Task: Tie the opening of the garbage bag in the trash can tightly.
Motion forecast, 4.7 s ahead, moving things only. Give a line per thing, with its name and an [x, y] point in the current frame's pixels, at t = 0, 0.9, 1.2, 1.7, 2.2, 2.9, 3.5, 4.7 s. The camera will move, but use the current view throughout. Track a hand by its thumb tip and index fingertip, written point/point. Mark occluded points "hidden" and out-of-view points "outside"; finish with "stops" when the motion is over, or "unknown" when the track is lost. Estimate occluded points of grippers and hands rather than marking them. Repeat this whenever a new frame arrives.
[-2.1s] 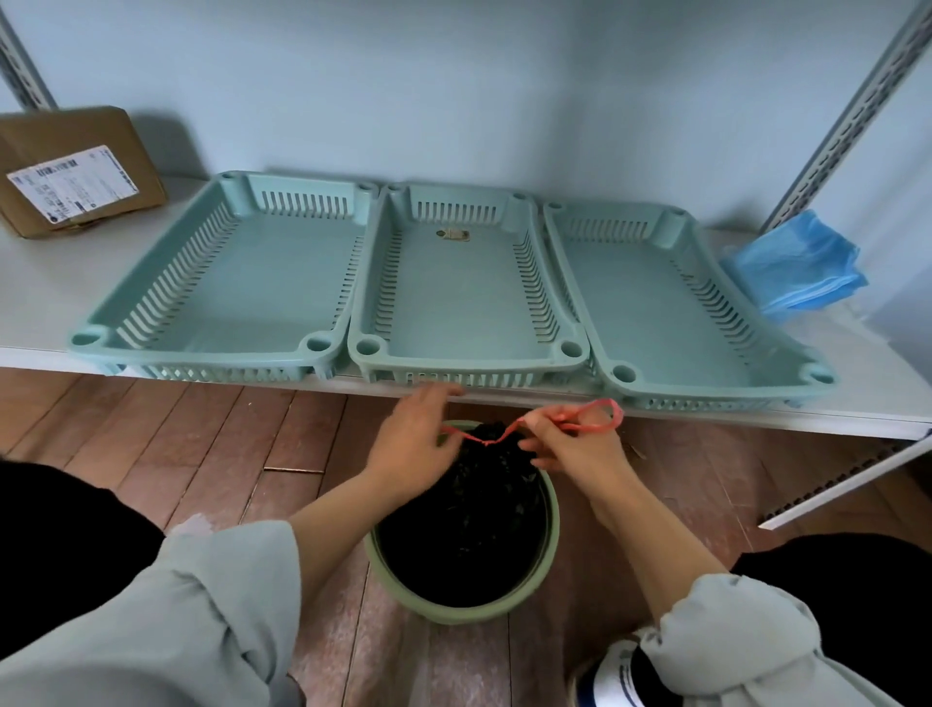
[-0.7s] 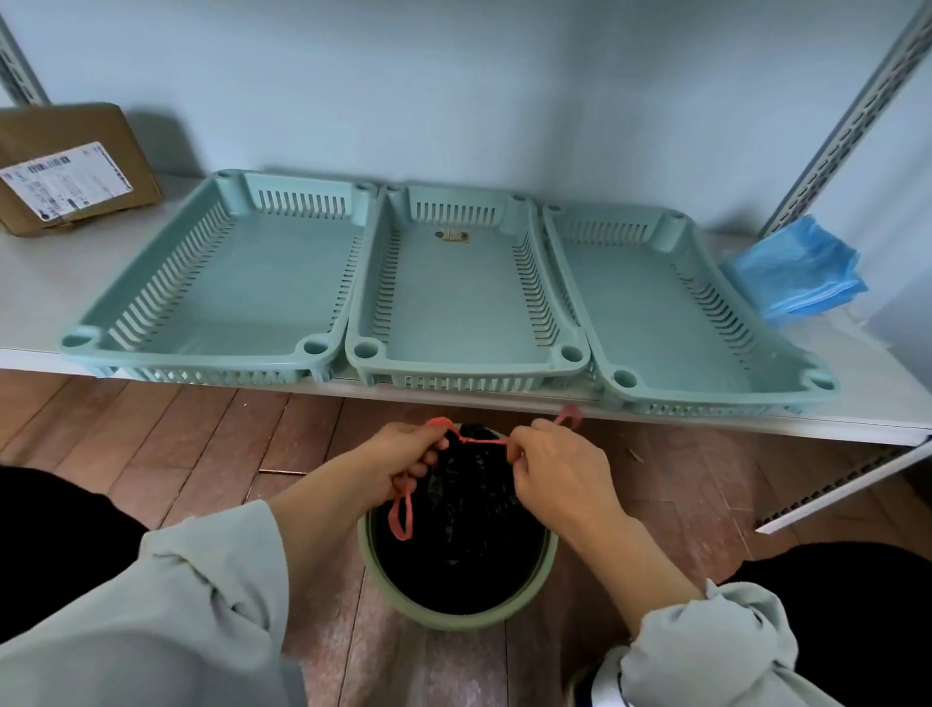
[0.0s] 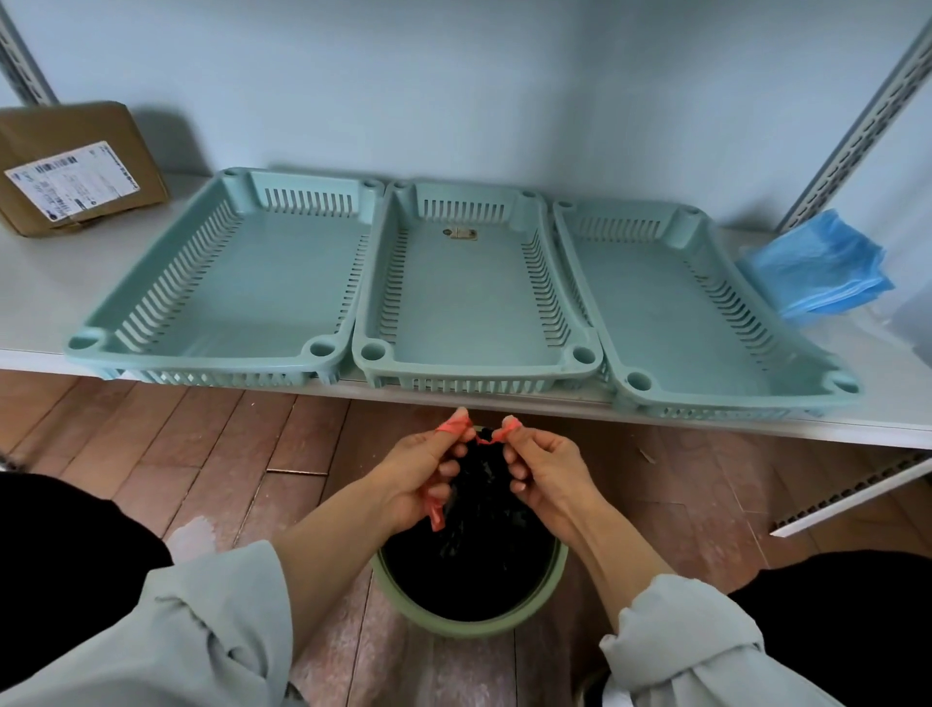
black garbage bag with red drawstring: [473, 528] [471, 542] [468, 540] [470, 545] [469, 546] [469, 530] [467, 535] [460, 538]
left hand: [472, 414]/[477, 440] [487, 494]/[519, 448] [481, 466]/[504, 457] [492, 478]/[511, 468] [491, 471]/[503, 464] [451, 450]/[453, 456] [441, 454]/[443, 459] [452, 505]/[450, 497]
right hand: [499, 421]/[492, 440] [482, 470]/[486, 475] [480, 470]/[478, 476] [482, 482]/[479, 486] [482, 478]/[476, 484] [512, 461]/[517, 469] [524, 486]/[530, 500] [540, 500]/[556, 474]

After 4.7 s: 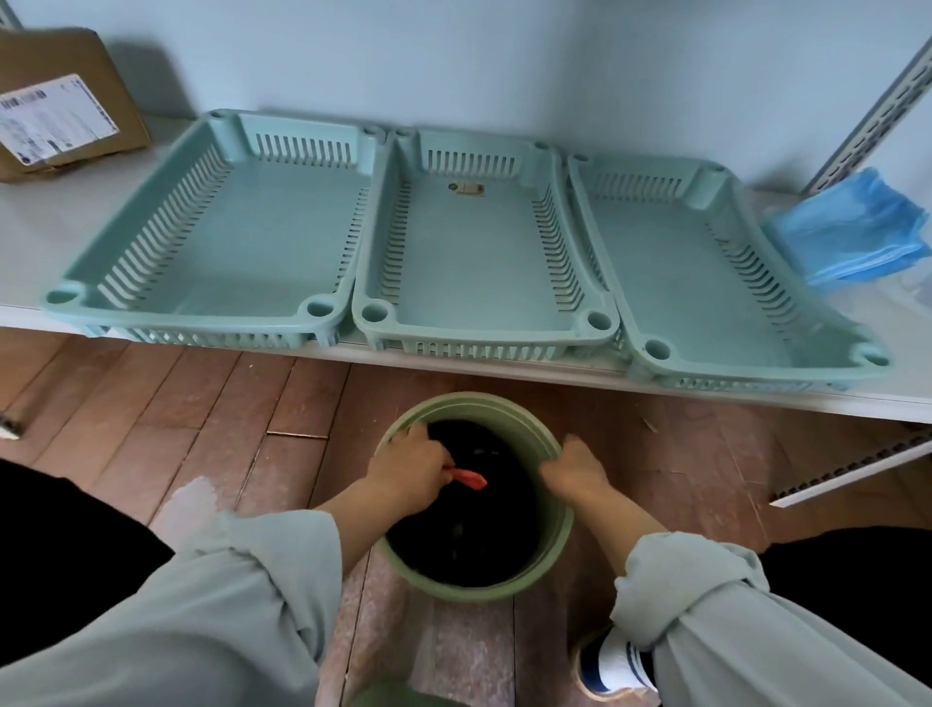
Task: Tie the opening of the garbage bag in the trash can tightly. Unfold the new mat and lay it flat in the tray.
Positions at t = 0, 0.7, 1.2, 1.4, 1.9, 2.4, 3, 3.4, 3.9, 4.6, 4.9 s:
black garbage bag with red drawstring: [463, 504] [411, 453] [394, 407] [386, 406] [396, 396] [417, 402] [417, 402] [417, 402] [417, 402] hidden hidden
green trash can: [472, 497] [415, 459] [398, 417] [393, 419] [402, 417] [402, 422] [439, 416] [439, 416] [439, 416] hidden hidden
left hand: [455, 472]/[453, 464] [354, 431]/[335, 400] [335, 407]/[321, 403] [333, 399]/[317, 397] [338, 397]/[338, 389] [374, 383]/[378, 384] [472, 257]/[477, 266] [580, 361]/[587, 324] [566, 357]/[575, 316] [674, 268]/[668, 247] [697, 284]/[698, 261]
right hand: [545, 469]/[561, 443] [487, 462]/[483, 460] [456, 414]/[458, 410] [448, 415]/[450, 410] [437, 408]/[448, 405] [454, 394]/[453, 400] [566, 247]/[555, 250] [627, 296]/[609, 293] [616, 289]/[594, 282] [690, 274]/[687, 279] [774, 268]/[767, 265]

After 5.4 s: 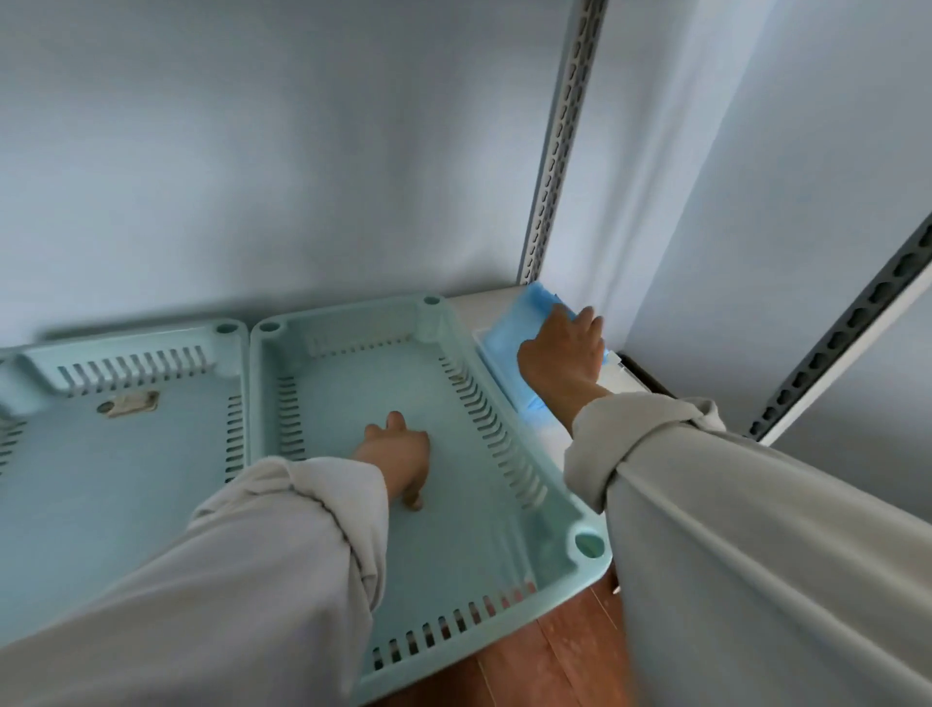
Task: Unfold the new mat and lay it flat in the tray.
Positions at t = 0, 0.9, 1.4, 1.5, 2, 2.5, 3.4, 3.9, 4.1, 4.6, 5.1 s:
blue and white mat: [524, 343] [516, 344] [515, 341] [515, 340] [511, 347] [426, 335] [296, 367] [268, 411] [270, 412] [226, 480] [215, 502]
left hand: [415, 506]/[415, 444] [412, 508]/[411, 443] [415, 503]/[414, 438] [417, 503]/[414, 438] [413, 507]/[412, 441] [364, 425]/[339, 398] [317, 358]/[317, 360] [247, 426]/[262, 408] [189, 449]/[192, 409] [30, 507]/[49, 452] [79, 508]/[25, 419]
right hand: [543, 348]/[557, 317] [554, 367]/[556, 349] [542, 362]/[551, 354] [543, 360]/[555, 350] [549, 359]/[545, 338] [468, 351]/[470, 348] [283, 446]/[265, 389] [271, 431]/[241, 404] [314, 429]/[294, 390] [314, 462]/[311, 422] [213, 505]/[265, 442]

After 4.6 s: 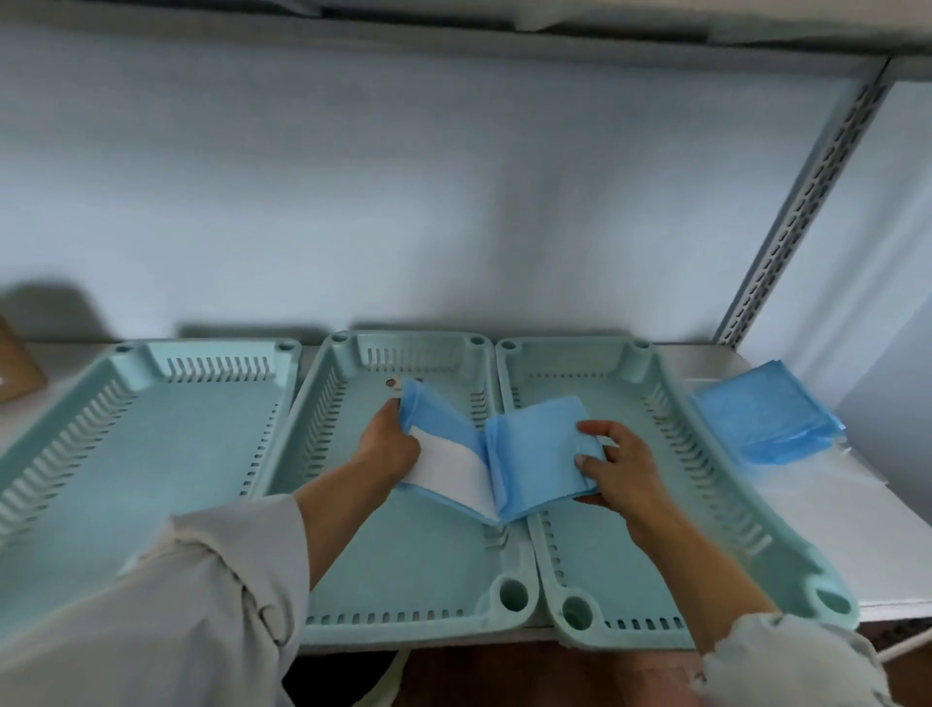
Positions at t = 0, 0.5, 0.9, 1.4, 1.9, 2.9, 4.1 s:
blue and white mat: [498, 458] [484, 473] [464, 462] [490, 450] [482, 472] [484, 431] [497, 438]
left hand: [405, 441]/[408, 408] [420, 451]/[397, 384] [401, 463]/[421, 421] [508, 454]/[499, 397] [479, 507]/[467, 546] [488, 471]/[466, 440] [496, 440]/[504, 417]
right hand: [578, 459]/[577, 428] [510, 472]/[535, 436] [533, 465]/[538, 479] [574, 439]/[571, 423] [532, 490]/[533, 431] [539, 487]/[534, 441] [474, 450]/[503, 415]

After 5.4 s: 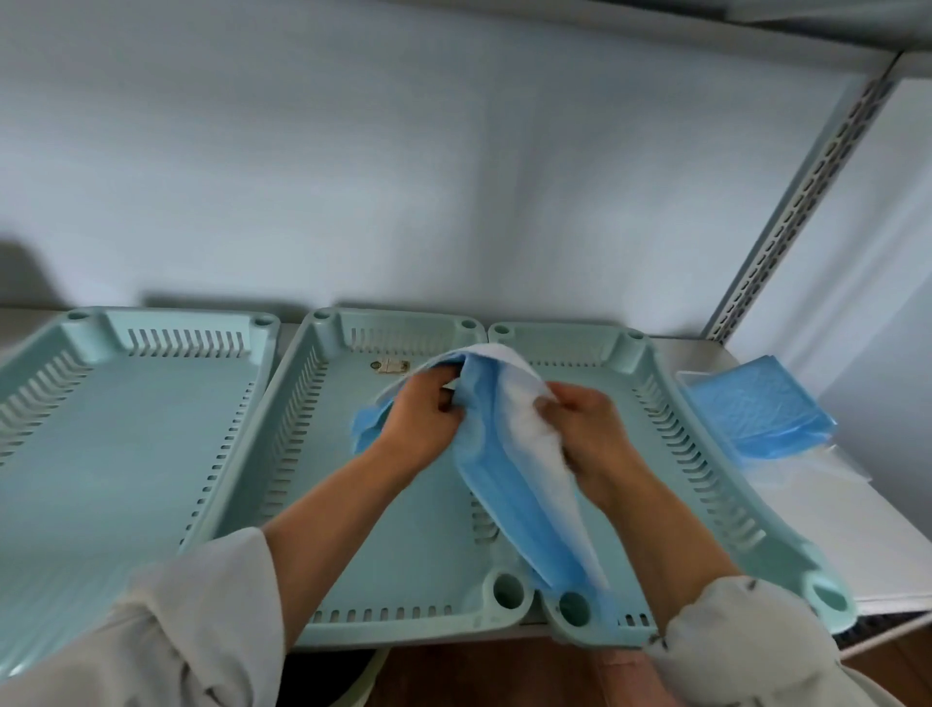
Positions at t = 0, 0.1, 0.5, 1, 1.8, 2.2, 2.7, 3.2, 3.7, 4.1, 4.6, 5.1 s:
blue and white mat: [502, 437] [519, 444] [478, 472] [480, 487] [481, 477] [422, 462] [435, 455] [430, 422] [447, 419] [437, 457] [405, 479] [420, 469]
left hand: [454, 415]/[475, 380] [418, 399]/[432, 359] [396, 429]/[374, 361] [476, 534]/[444, 471] [449, 467]/[439, 475] [257, 408]/[254, 390] [307, 450]/[295, 405] [391, 510]/[368, 489] [362, 407]/[333, 366] [379, 444]/[367, 431] [315, 432]/[279, 446] [363, 383]/[313, 338]
right hand: [537, 405]/[523, 403] [590, 392]/[600, 375] [587, 467]/[598, 416] [499, 462]/[503, 411] [478, 490]/[481, 428] [451, 560]/[448, 491] [432, 596]/[427, 532] [466, 434]/[469, 444] [461, 466]/[452, 428] [362, 497]/[349, 496] [477, 434]/[459, 406] [484, 420]/[483, 422]

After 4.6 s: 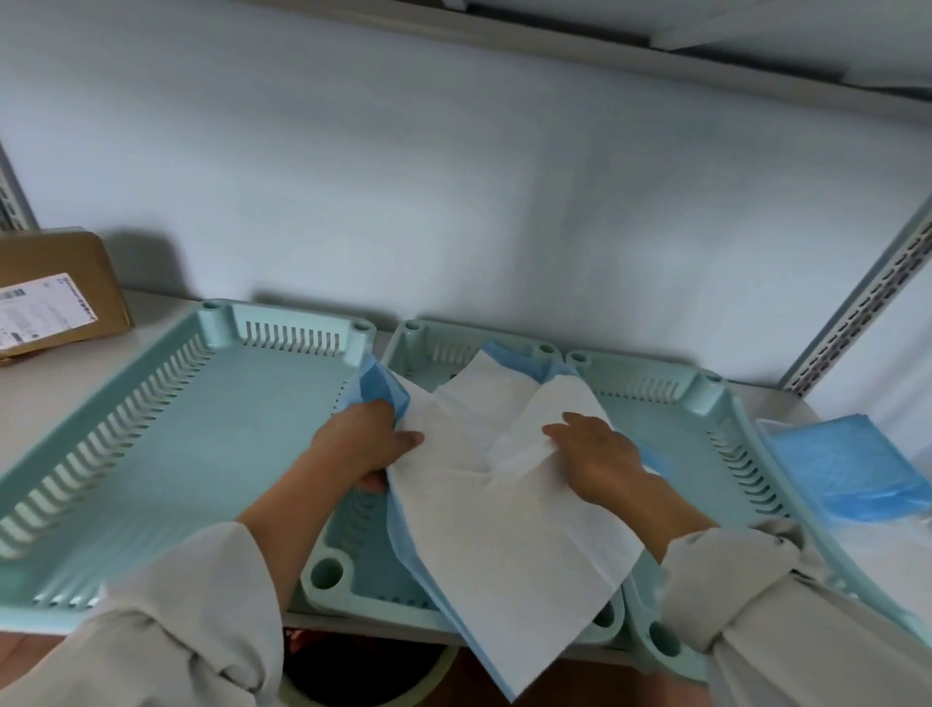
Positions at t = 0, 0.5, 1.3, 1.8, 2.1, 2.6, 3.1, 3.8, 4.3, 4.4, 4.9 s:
blue and white mat: [495, 488] [511, 480] [517, 493] [524, 480] [578, 301] [553, 428] [540, 457] [570, 421] [559, 466] [551, 469] [555, 473]
left hand: [419, 433]/[389, 441] [465, 393]/[421, 347] [447, 422]/[434, 402] [456, 336]/[446, 335] [457, 213]/[462, 256] [436, 428]/[412, 413] [481, 427]/[461, 359] [522, 392]/[521, 388] [456, 447]/[461, 400] [487, 447]/[485, 411] [598, 519]/[571, 455]
right hand: [565, 455]/[545, 426] [577, 442]/[572, 444] [593, 427]/[607, 429] [617, 434]/[623, 447] [724, 324]/[734, 328] [680, 449]/[737, 450] [618, 455]/[642, 424] [649, 410]/[646, 418] [546, 495]/[556, 518] [583, 471]/[580, 489] [655, 510]/[663, 528]

